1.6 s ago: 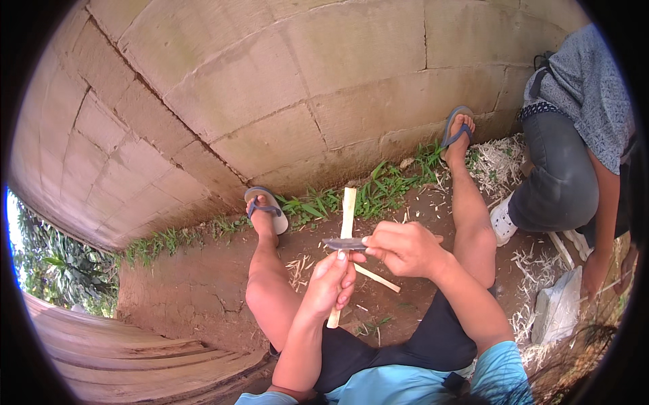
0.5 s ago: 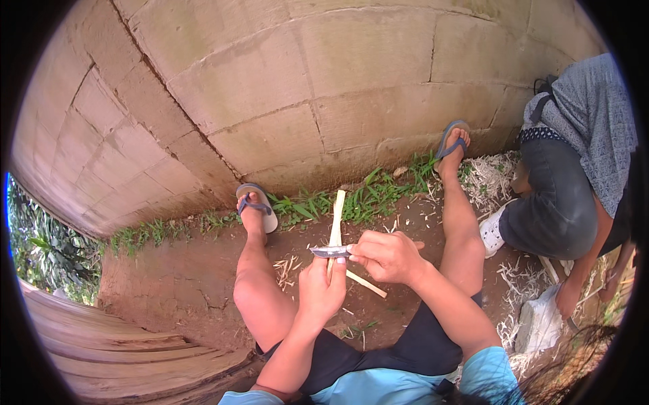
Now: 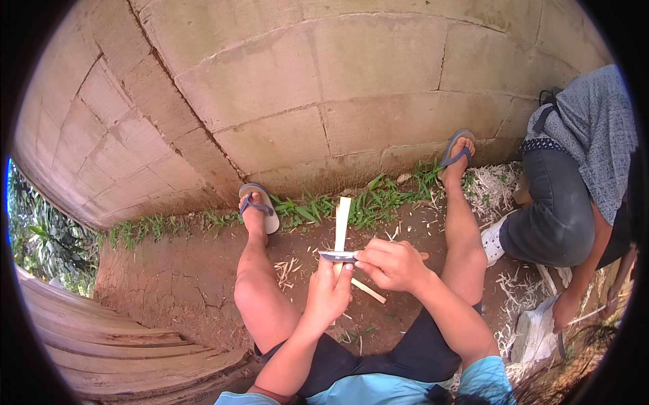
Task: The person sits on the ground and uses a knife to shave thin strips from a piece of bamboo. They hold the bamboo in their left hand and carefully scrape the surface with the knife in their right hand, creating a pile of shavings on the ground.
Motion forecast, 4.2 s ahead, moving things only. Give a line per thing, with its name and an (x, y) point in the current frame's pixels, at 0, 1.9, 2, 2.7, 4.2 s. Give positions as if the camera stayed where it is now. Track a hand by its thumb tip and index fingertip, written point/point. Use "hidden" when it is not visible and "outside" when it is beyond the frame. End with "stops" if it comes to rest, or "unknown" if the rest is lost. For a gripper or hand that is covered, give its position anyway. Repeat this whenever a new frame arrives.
small knife with dark handle: (353, 257) (431, 181) (416, 185) (371, 239) (374, 238)
flat pale bamboo strip: (340, 241) (355, 252) (353, 248) (344, 242) (337, 246)
left hand: (350, 267)/(344, 262) (360, 267)/(364, 270) (356, 263)/(361, 266) (347, 258)/(356, 256) (333, 255)/(350, 263)
right hand: (362, 265)/(361, 259) (428, 184)/(427, 183) (417, 195)/(417, 193) (376, 248)/(377, 240) (380, 246)/(383, 239)

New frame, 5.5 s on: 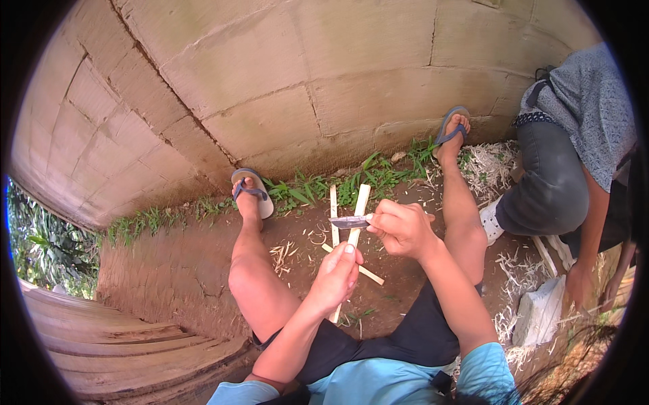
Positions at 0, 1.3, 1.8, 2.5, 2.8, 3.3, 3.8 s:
small knife with dark handle: (365, 221) (386, 209) (339, 210) (362, 213) (362, 209) (361, 202) (352, 215)
flat pale bamboo strip: (355, 231) (351, 182) (318, 196) (341, 183) (348, 187) stops
left hand: (349, 244)/(361, 261) (346, 183)/(356, 162) (308, 202)/(326, 184) (330, 203)/(344, 184) (330, 203)/(352, 192) (334, 205)/(354, 206) (335, 209)/(354, 196)
right hand: (372, 227)/(377, 226) (393, 221)/(397, 207) (345, 222)/(346, 205) (369, 223)/(371, 209) (368, 218)/(370, 206) (365, 211)/(370, 203) (357, 225)/(361, 217)

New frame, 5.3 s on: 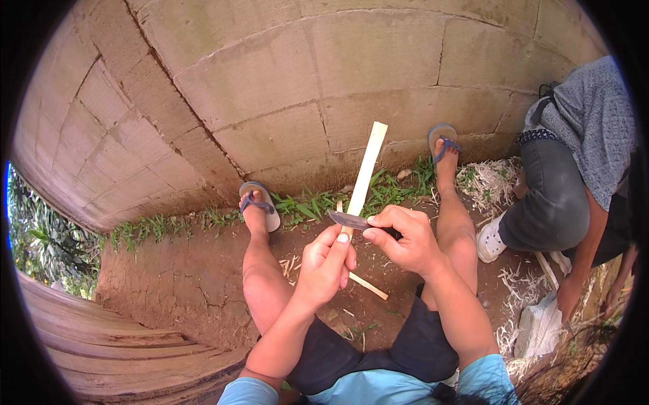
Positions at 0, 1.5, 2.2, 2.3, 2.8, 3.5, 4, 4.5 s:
flat pale bamboo strip: (357, 200) (363, 203) (371, 199) (371, 200) (369, 202) (361, 198) (361, 198) (366, 205)
left hand: (343, 233)/(357, 230) (351, 238)/(361, 234) (356, 236)/(368, 235) (356, 235)/(369, 238) (356, 236)/(366, 233) (353, 236)/(362, 230) (352, 237)/(360, 230) (357, 241)/(359, 227)
right hand: (365, 235)/(374, 227) (359, 244)/(375, 204) (364, 239)/(379, 211) (364, 239)/(381, 221) (366, 240)/(386, 229) stops

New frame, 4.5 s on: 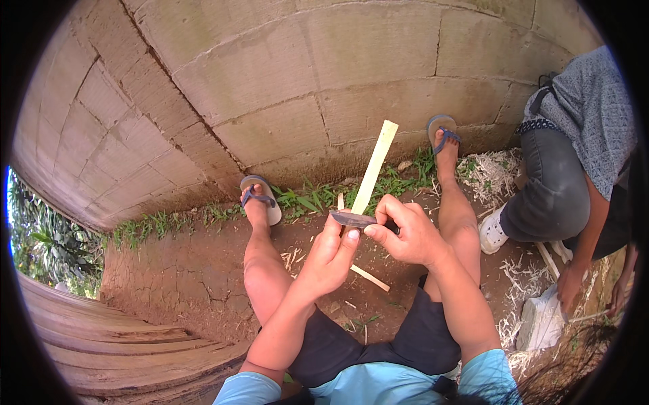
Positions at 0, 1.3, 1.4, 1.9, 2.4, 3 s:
small knife with dark handle: (369, 222) (359, 220) (359, 221) (360, 221) (359, 220) (383, 199)
flat pale bamboo strip: (364, 194) (359, 192) (359, 192) (360, 190) (358, 190) (326, 185)
left hand: (355, 231)/(358, 216) (350, 227)/(356, 215) (351, 228)/(357, 216) (349, 227)/(359, 220) (349, 223)/(357, 217) (333, 215)/(339, 217)
right hand: (368, 231)/(384, 222) (360, 232)/(378, 236) (360, 232)/(379, 235) (360, 232)/(380, 236) (359, 229)/(379, 237) (376, 211)/(395, 224)

